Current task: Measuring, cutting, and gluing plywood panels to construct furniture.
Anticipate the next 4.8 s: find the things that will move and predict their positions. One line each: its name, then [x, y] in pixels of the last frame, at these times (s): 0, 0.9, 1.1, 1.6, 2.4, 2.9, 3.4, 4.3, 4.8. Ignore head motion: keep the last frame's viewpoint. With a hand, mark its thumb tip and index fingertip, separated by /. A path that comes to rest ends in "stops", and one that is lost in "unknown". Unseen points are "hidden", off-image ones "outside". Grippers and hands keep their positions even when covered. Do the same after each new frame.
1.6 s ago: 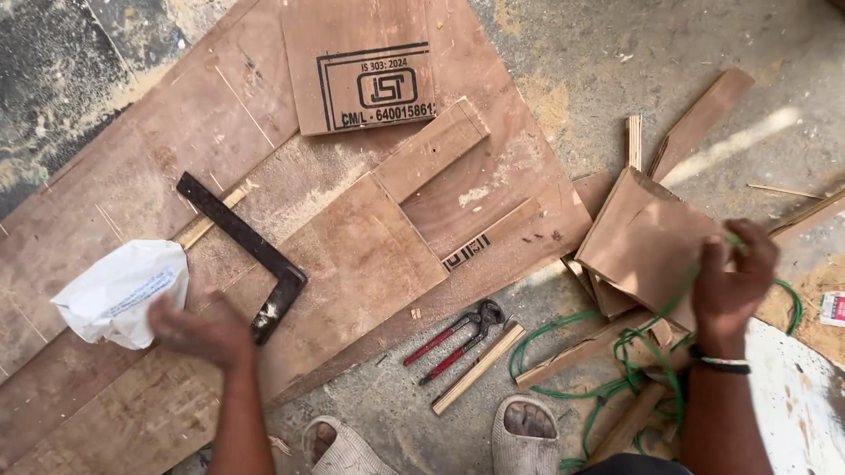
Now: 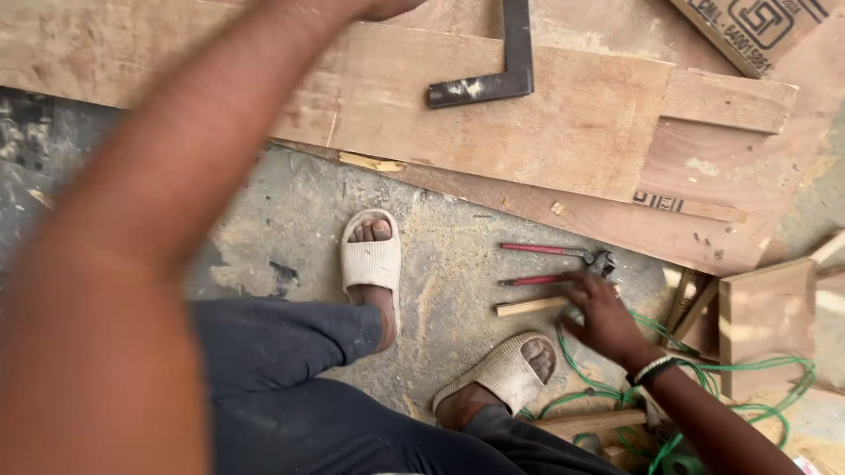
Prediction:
tape measure: hidden [565, 442] [555, 436] [655, 438] [827, 253] outside outside outside outside
right hand: [559, 319]/[555, 284] [541, 400]/[570, 399] [531, 427]/[562, 427] [655, 435]/[659, 394] [768, 245]/[759, 236] [844, 164]/outside outside [837, 147]/outside outside

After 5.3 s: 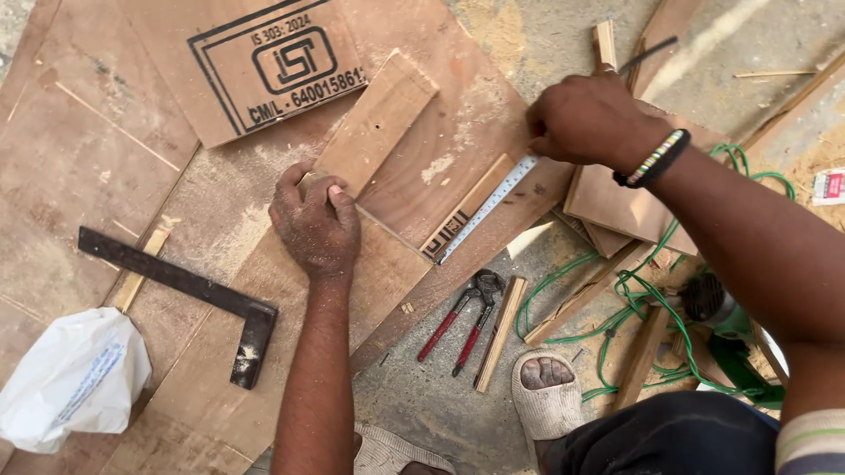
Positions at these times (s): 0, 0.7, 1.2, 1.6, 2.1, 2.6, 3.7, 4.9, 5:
tape measure: [552, 137] [554, 125] [537, 130] [535, 129] [548, 107] [551, 223] [572, 379] stops
left hand: [336, 192]/[340, 186] [334, 196]/[336, 190] [333, 196]/[335, 188] [332, 196]/[335, 188] [329, 194]/[331, 187] [323, 191]/[326, 188] [334, 201]/[300, 181] [321, 390]/[276, 371] [317, 387]/[269, 380]
right hand: [537, 147]/[545, 138] [539, 141]/[547, 127] [528, 142]/[532, 128] [525, 139]/[529, 125] [532, 129]/[541, 113] [497, 224]/[512, 203] [459, 222]/[447, 206] [494, 180]/[482, 167] [493, 197]/[480, 181]

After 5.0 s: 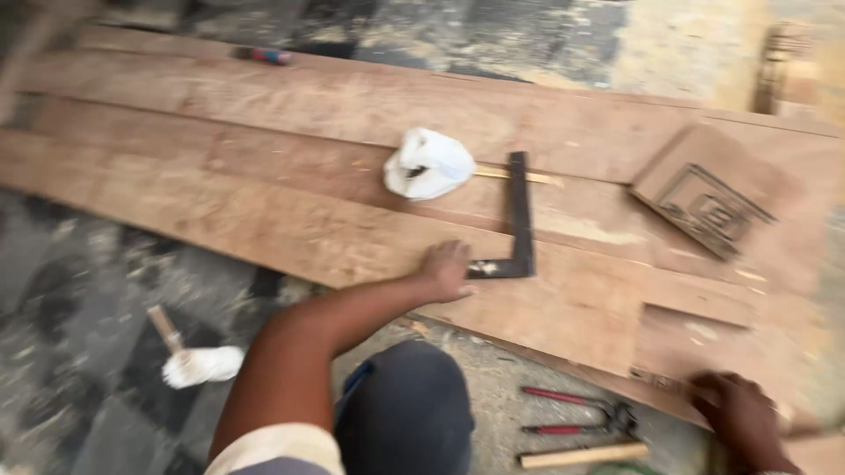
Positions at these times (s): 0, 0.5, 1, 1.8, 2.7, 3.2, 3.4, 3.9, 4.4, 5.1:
plain square plywood piece: outside outside outside outside [686, 462] [770, 397] [780, 396] [786, 358] [759, 357] [733, 323]
black metal try square: [522, 231] [522, 231] [520, 199] [541, 167] [521, 156] stops
white plastic bag: [428, 165] [428, 165] [428, 165] [437, 134] [426, 143] stops
left hand: [476, 295]/[471, 255] [470, 246]/[470, 218] [446, 230]/[451, 203] [473, 193]/[482, 174] [545, 366]/[584, 314] [670, 338]/[657, 326] [683, 327]/[668, 319] [655, 287]/[659, 245] [660, 281]/[659, 245] [653, 293]/[648, 261]
right hand: [693, 400]/[695, 384] outside outside outside outside outside outside [770, 426]/[774, 421] [667, 438]/[659, 452] [710, 410]/[751, 405]

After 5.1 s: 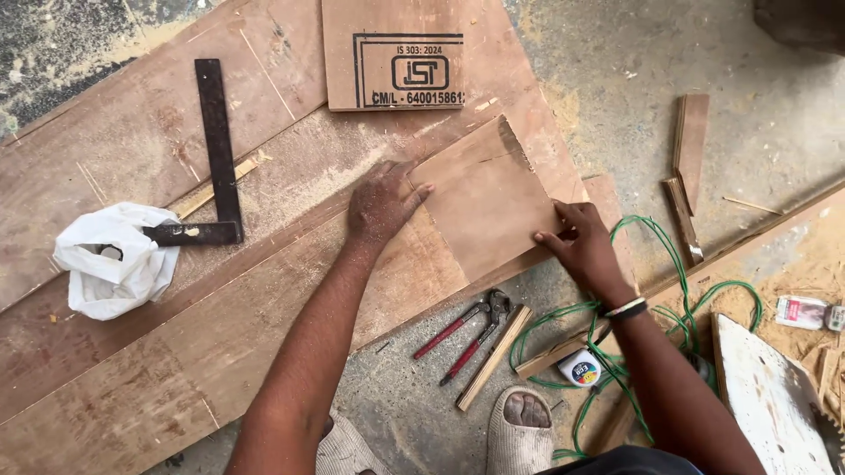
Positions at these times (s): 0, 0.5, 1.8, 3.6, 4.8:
plain square plywood piece: [483, 198] [486, 195] [475, 203] [520, 247] [378, 359]
white glue container: hidden hidden hidden outside [366, 398]
wooden glue stick: hidden hidden hidden outside [408, 418]
left hand: [434, 191]/[410, 165] [433, 185]/[412, 166] [438, 207]/[398, 167] outside [371, 424]/[359, 366]
right hand: [540, 235]/[558, 202] [563, 236]/[564, 215] [546, 233]/[556, 223] [560, 255]/[569, 236] [437, 414]/[430, 417]

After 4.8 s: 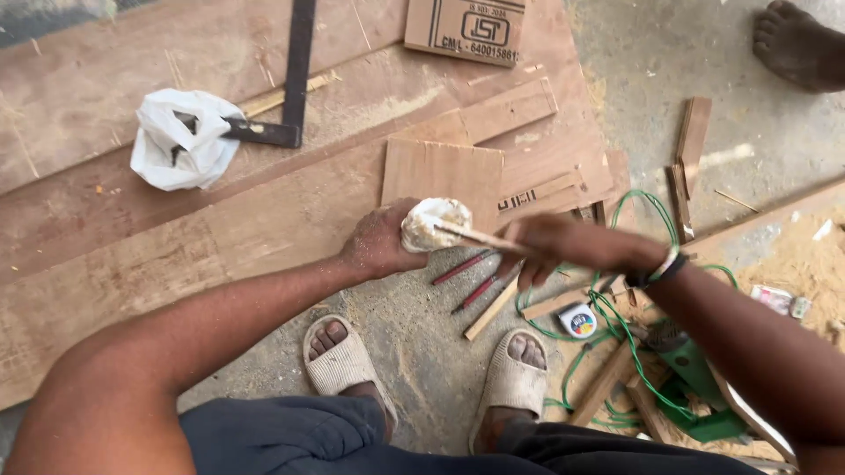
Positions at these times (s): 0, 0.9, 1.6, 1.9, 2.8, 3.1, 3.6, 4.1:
white glue container: [434, 224] [433, 249] [425, 222] [319, 195] [313, 203] [313, 203] [313, 203] [324, 207]
wooden glue stick: [478, 237] [453, 246] [526, 228] [559, 253] [556, 226] [595, 195] [349, 218] [334, 211]
left hand: [431, 256]/[425, 206] [432, 275]/[435, 218] [432, 263]/[418, 199] [347, 218]/[308, 177] [411, 280]/[413, 251] [416, 266]/[439, 211] [384, 315]/[391, 279] [359, 235]/[322, 190]
right hand: [512, 225]/[495, 244] [470, 258]/[464, 254] [569, 257]/[538, 267] [577, 282]/[560, 286] [562, 257]/[567, 249] [612, 230]/[617, 215] [381, 218]/[381, 207] [341, 213]/[343, 208]

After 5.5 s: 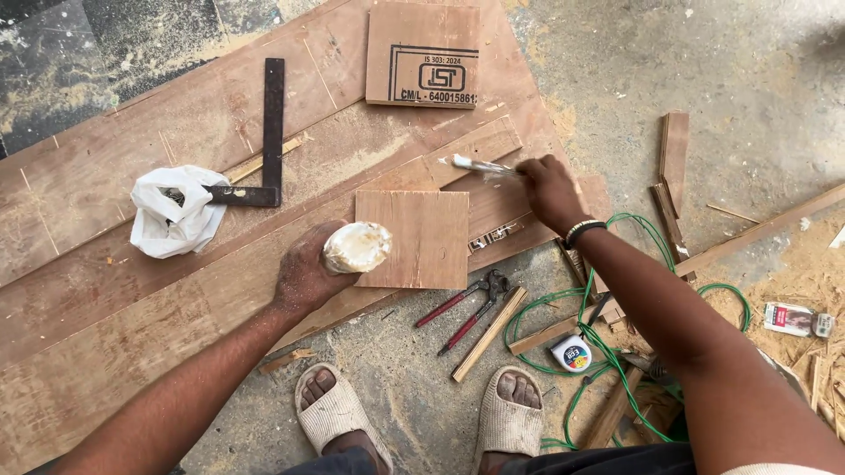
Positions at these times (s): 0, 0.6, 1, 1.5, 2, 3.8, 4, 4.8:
plain square plywood piece: [412, 239] [412, 239] [412, 239] [412, 239] [412, 239] [412, 239] [427, 235] [495, 165]
white glue container: [357, 248] [355, 247] [351, 245] [381, 259] [373, 238] [272, 339] [242, 399] [260, 436]
wooden glue stick: [486, 166] [480, 169] [462, 138] [388, 247] [439, 217] [297, 326] [202, 402] hidden
left hand: [363, 274]/[346, 224] [361, 272]/[342, 222] [360, 270]/[339, 226] [397, 281]/[373, 232] [387, 265]/[360, 219] [309, 366]/[277, 327] [301, 456]/[276, 425] unknown
right hand: [519, 177]/[517, 170] [520, 174]/[518, 183] [509, 143]/[503, 146] [401, 252]/[400, 246] [482, 220]/[474, 230] [473, 202]/[478, 174] [457, 216]/[462, 185] [544, 163]/[544, 187]

